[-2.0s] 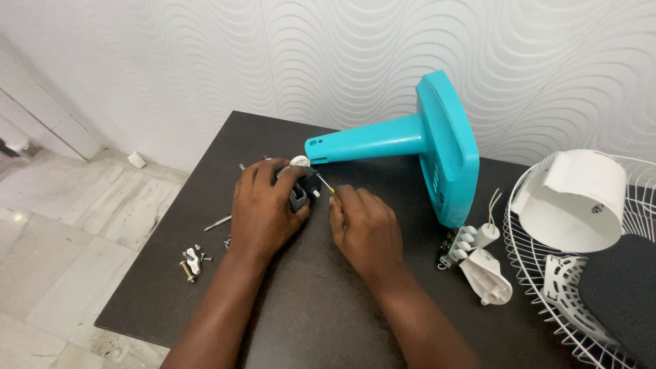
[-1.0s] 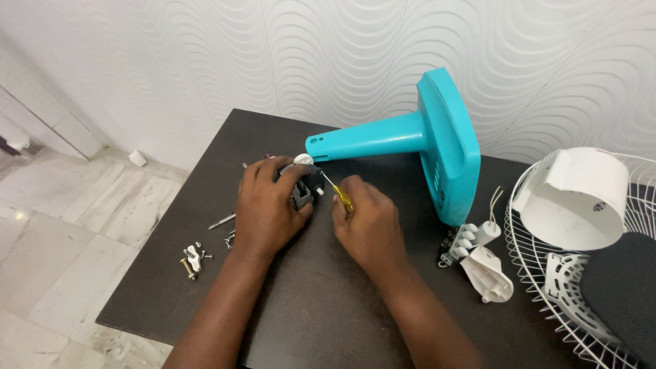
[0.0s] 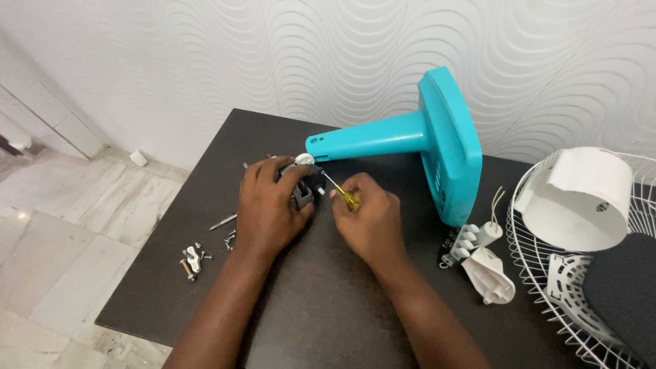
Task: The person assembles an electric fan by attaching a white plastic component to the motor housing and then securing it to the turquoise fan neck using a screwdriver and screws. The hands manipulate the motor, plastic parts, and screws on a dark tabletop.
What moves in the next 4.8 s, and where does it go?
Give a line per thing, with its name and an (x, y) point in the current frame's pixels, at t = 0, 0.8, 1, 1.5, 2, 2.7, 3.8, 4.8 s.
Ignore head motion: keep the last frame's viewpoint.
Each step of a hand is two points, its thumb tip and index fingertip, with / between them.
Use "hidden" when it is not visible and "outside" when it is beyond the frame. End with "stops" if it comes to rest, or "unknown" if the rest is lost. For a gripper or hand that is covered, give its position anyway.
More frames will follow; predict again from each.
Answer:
grey fan motor with black gearbox: (294, 183) (293, 183) (295, 182) (294, 182) (295, 182) (306, 192) stops
yellow-handled screwdriver: (345, 196) (342, 188) (342, 190) (347, 195) (354, 192) stops
left hand: (308, 204)/(307, 169) (310, 201)/(306, 167) (310, 202)/(308, 168) (309, 202)/(307, 169) (313, 208)/(296, 164) (315, 211)/(311, 173) (327, 219)/(309, 168) (320, 217)/(314, 172)
right hand: (335, 194)/(345, 195) (339, 191)/(344, 188) (336, 187)/(341, 189) (336, 188)/(348, 194) (343, 189)/(354, 196) (335, 190)/(341, 171) (338, 187)/(343, 160) (339, 188)/(342, 175)

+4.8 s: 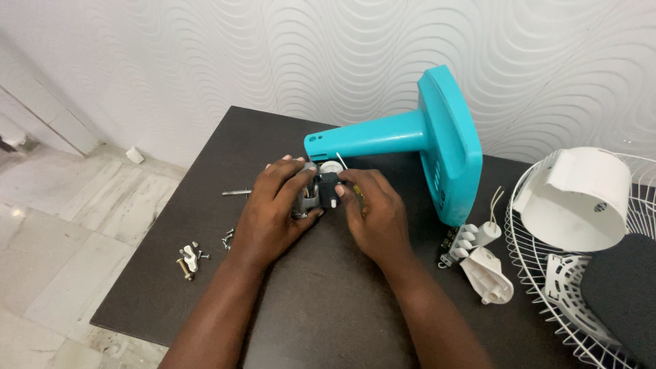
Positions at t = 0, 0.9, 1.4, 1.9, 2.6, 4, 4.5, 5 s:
grey fan motor with black gearbox: (308, 190) (306, 186) (300, 184) (301, 185) (299, 183) stops
yellow-handled screwdriver: (355, 187) (363, 187) (369, 184) (361, 203) (341, 202) stops
left hand: (320, 216)/(314, 171) (313, 212)/(312, 169) (309, 208)/(303, 163) (307, 210)/(307, 166) (310, 204)/(303, 161) (310, 201)/(295, 156) stops
right hand: (339, 187)/(342, 174) (345, 187)/(347, 173) (360, 183)/(357, 173) (366, 189)/(368, 177) (349, 196)/(353, 181) (338, 207)/(335, 188) (334, 201)/(338, 189) (331, 195)/(336, 182)

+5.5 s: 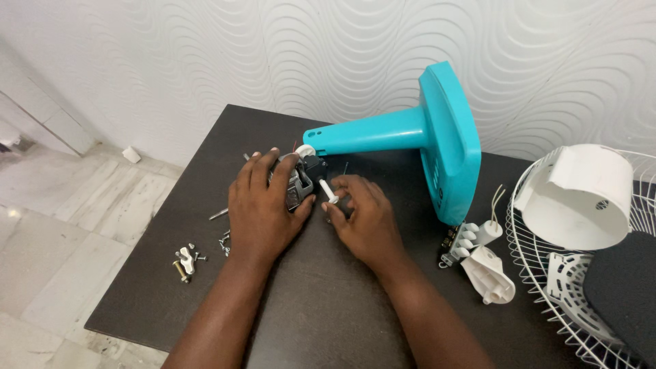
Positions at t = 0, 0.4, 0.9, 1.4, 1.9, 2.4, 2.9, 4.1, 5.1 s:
left hand: (311, 200)/(293, 156) (310, 201)/(292, 156) (310, 196)/(288, 153) (310, 195)/(290, 151) (308, 192)/(285, 153) (307, 190)/(287, 155) stops
right hand: (326, 207)/(334, 184) (327, 198)/(336, 189) (326, 202)/(333, 188) (325, 199)/(331, 183) (328, 200)/(334, 183) (331, 203)/(337, 187) (331, 198)/(334, 188) (334, 201)/(336, 183) (336, 193)/(339, 181)

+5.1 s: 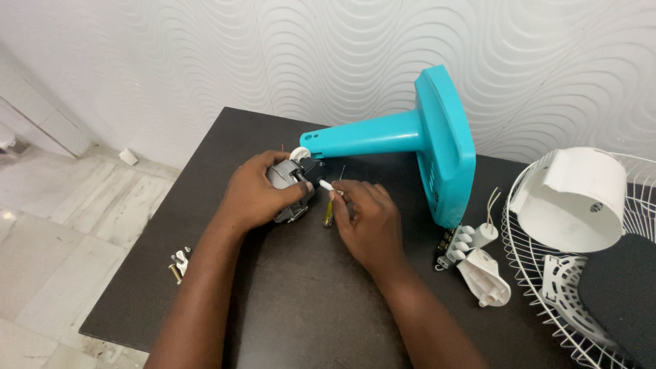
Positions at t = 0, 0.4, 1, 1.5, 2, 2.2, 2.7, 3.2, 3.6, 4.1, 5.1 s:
right hand: (333, 195)/(336, 184) (331, 205)/(335, 186) (331, 202)/(334, 192) (327, 201)/(336, 188) (323, 196)/(340, 195) (326, 202)/(337, 191) (325, 196)/(340, 203) (326, 207)/(339, 184) (329, 194)/(344, 204) (316, 218)/(333, 179) (325, 212)/(339, 187)

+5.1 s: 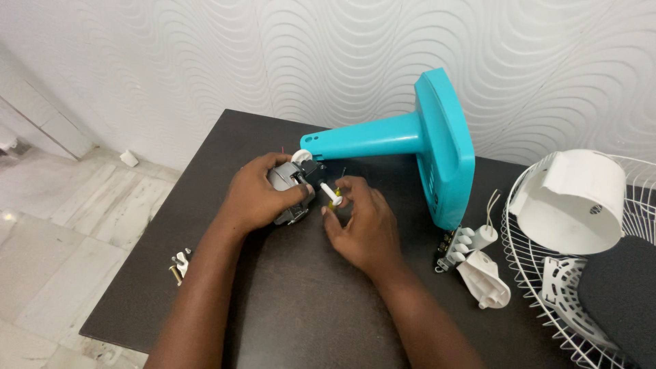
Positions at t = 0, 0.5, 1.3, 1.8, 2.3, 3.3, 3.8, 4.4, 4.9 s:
right hand: (326, 212)/(339, 186) (331, 193)/(341, 201) (330, 207)/(344, 187) (330, 194)/(339, 197) (325, 196)/(343, 206) (333, 201)/(339, 185) (331, 199)/(339, 181) (334, 205)/(336, 190) (329, 199)/(338, 182)

